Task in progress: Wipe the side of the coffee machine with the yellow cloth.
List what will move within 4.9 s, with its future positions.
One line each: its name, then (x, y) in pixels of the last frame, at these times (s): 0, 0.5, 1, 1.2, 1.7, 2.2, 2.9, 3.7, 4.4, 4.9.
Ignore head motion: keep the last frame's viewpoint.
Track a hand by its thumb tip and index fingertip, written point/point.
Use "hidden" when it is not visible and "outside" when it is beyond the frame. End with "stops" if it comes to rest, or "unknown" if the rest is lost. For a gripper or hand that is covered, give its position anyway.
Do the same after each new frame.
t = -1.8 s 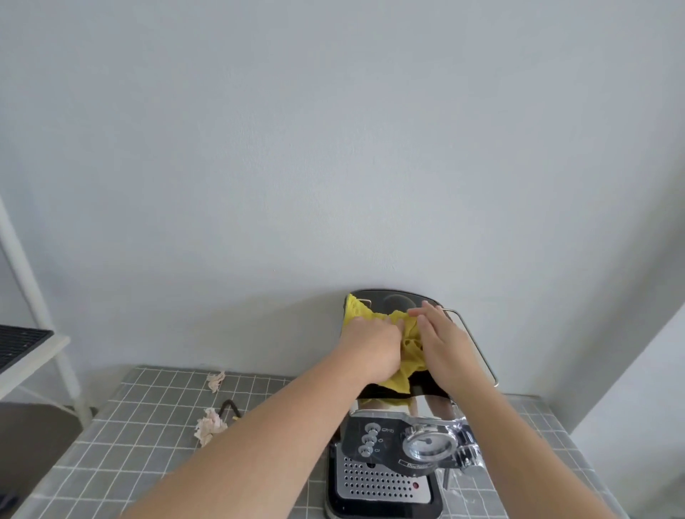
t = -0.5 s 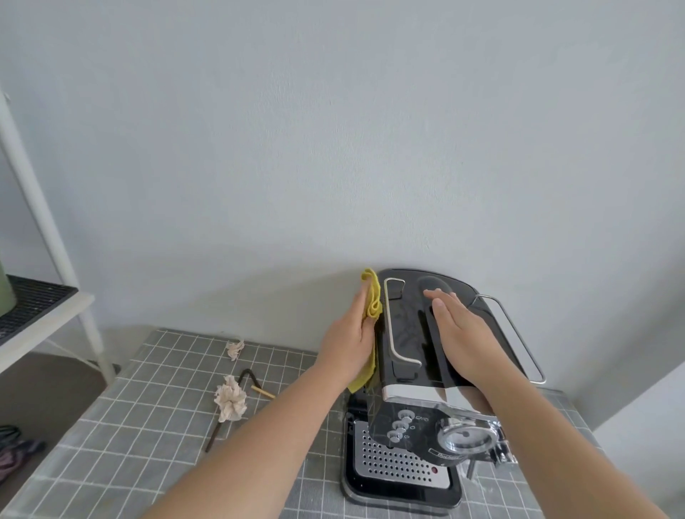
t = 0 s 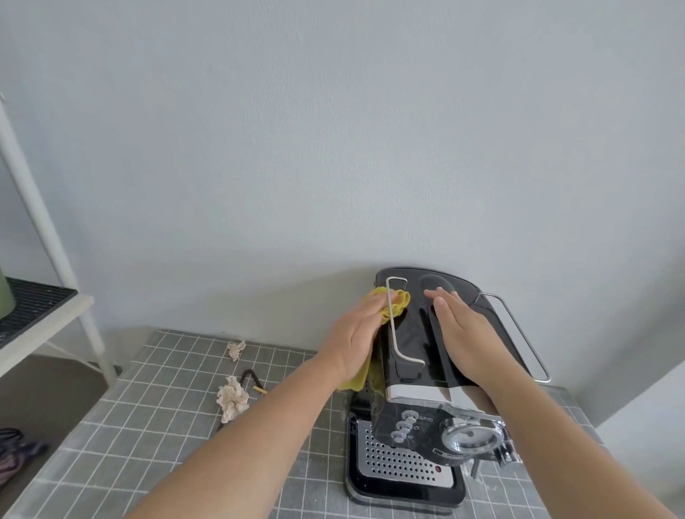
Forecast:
yellow cloth: (385, 310) (388, 315) (390, 334) (389, 306) (391, 318) (393, 290) (397, 308) (396, 353) (374, 343) (376, 354)
left hand: (377, 312)/(398, 293) (391, 308)/(385, 297) (394, 332)/(411, 307) (390, 302)/(400, 283) (397, 317)/(387, 282) (395, 298)/(392, 268) (402, 315)/(400, 286) (402, 345)/(407, 309) (389, 325)/(387, 293) (383, 345)/(367, 315)
right hand: (438, 298)/(423, 287) (445, 294)/(424, 285) (442, 296)/(423, 287) (442, 296)/(423, 287) (442, 297)/(422, 289) (441, 297)/(422, 288) (439, 298)/(422, 291) (414, 309)/(403, 286) (390, 309)/(371, 291) (390, 314)/(370, 294)

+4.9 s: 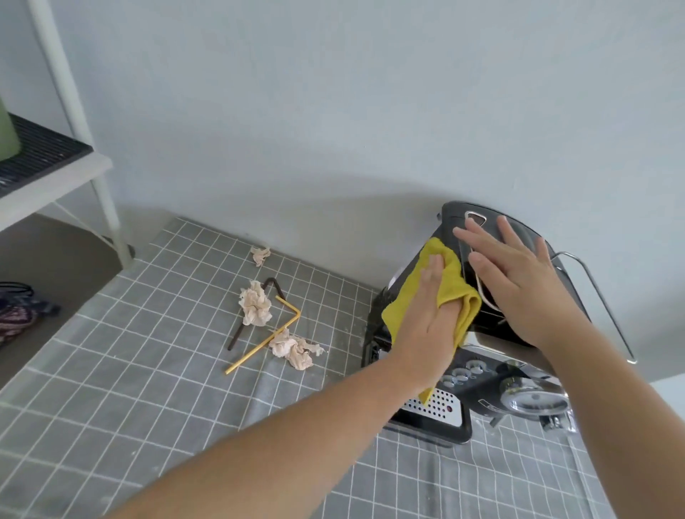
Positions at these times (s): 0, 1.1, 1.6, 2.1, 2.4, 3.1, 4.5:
yellow cloth: (439, 291) (397, 302) (375, 317) (373, 310) (382, 303) (413, 271) (417, 269)
left hand: (453, 284)/(435, 247) (416, 280)/(407, 255) (399, 286)/(397, 271) (392, 273)/(385, 278) (398, 270)/(398, 270) (430, 242)/(424, 229) (440, 233)/(439, 231)
right hand: (477, 251)/(449, 223) (467, 261)/(444, 217) (467, 262)/(442, 216) (468, 264)/(437, 222) (470, 263)/(436, 222) (471, 265)/(436, 224) (485, 253)/(457, 209)

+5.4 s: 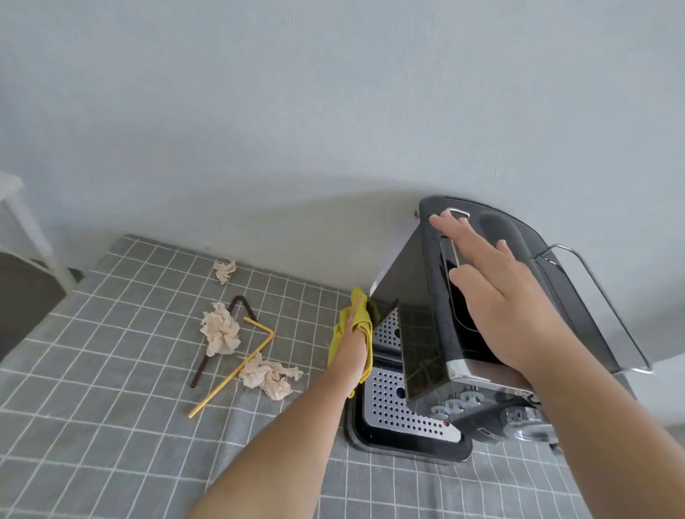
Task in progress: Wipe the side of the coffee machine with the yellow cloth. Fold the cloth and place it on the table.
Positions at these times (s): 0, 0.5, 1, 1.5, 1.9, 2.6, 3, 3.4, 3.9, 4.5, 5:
yellow cloth: (355, 330) (376, 306) (403, 274) (352, 333) (380, 280) (428, 377) outside outside outside outside outside
right hand: (462, 268)/(425, 213) (458, 263)/(429, 212) (458, 261)/(428, 209) (455, 261)/(426, 210) (455, 260)/(425, 210) (546, 376)/(495, 337) outside outside outside outside/(433, 510) outside

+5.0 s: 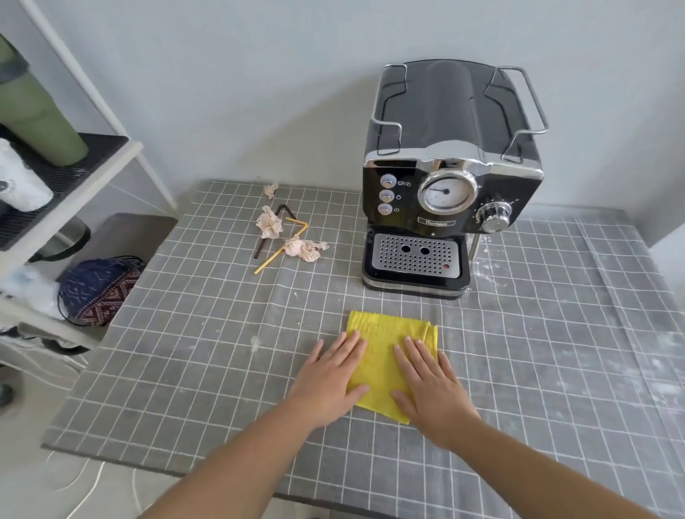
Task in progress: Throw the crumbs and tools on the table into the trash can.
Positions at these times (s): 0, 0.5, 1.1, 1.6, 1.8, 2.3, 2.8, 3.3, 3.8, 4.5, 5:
large crumpled tissue: (269, 223) (269, 223) (275, 226) (266, 180) (275, 183) (262, 189) (282, 240) (668, 494) outside hidden hidden
crumpled tissue: (305, 249) (305, 249) (296, 249) (307, 241) (309, 238) (304, 233) (334, 261) outside outside hidden hidden
small crumpled tissue: (271, 189) (271, 189) (271, 189) (270, 186) (270, 185) (269, 182) (292, 220) outside outside hidden hidden
left hand: (370, 382)/(366, 334) (288, 281)/(284, 247) (274, 230)/(283, 215) (262, 180)/(267, 175) (272, 185)/(274, 168) (264, 187)/(263, 192) (293, 233)/(285, 233) outside outside outside (581, 438)/(579, 419)
right hand: (396, 387)/(406, 365) (319, 283)/(322, 261) (295, 249)/(293, 234) (309, 239)/(303, 234) (308, 238)/(301, 233) (303, 232)/(298, 227) (337, 266)/(332, 258) outside outside outside (666, 476)/(632, 441)

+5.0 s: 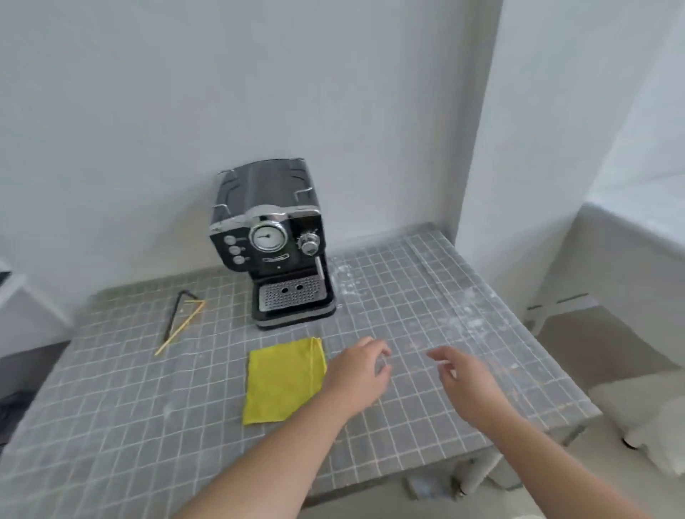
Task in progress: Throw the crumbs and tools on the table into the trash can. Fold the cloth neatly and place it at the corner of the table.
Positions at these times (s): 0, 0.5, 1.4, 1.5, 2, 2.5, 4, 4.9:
dark brown bent straw: (175, 310) (175, 310) (181, 309) (176, 309) (260, 316) (584, 427) outside hidden
yellow bent straw: (183, 324) (183, 324) (190, 334) (193, 335) (283, 338) (616, 468) outside hidden
left hand: (390, 360)/(391, 350) (168, 336)/(170, 330) (162, 326)/(161, 331) (159, 326)/(159, 333) (235, 342)/(232, 345) (536, 434)/(520, 433) (570, 485)/(566, 463) (244, 368)/(241, 349)
right hand: (442, 362)/(426, 351) (234, 342)/(226, 339) (207, 322)/(200, 325) (215, 326)/(206, 326) (308, 352)/(300, 342) outside/(638, 513) outside (306, 364)/(304, 353)

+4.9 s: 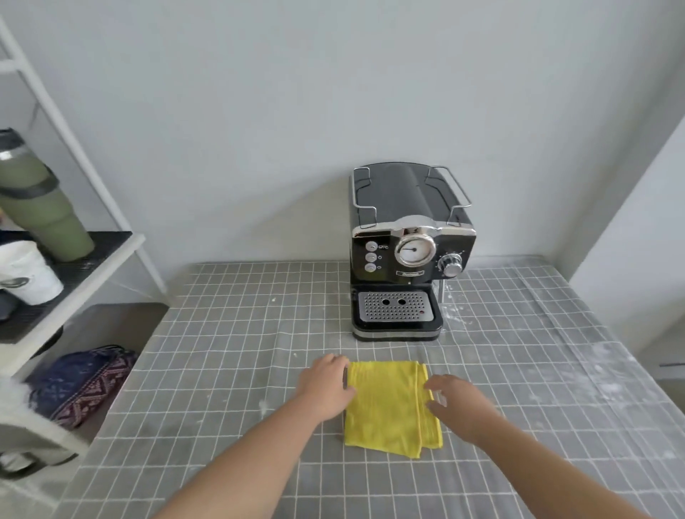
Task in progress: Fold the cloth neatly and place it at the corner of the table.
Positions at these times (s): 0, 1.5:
yellow cloth: (391, 407) (263, 432)
left hand: (357, 383)/(351, 360) (212, 410)/(209, 423)
right hand: (427, 397)/(421, 382) (275, 386)/(279, 388)

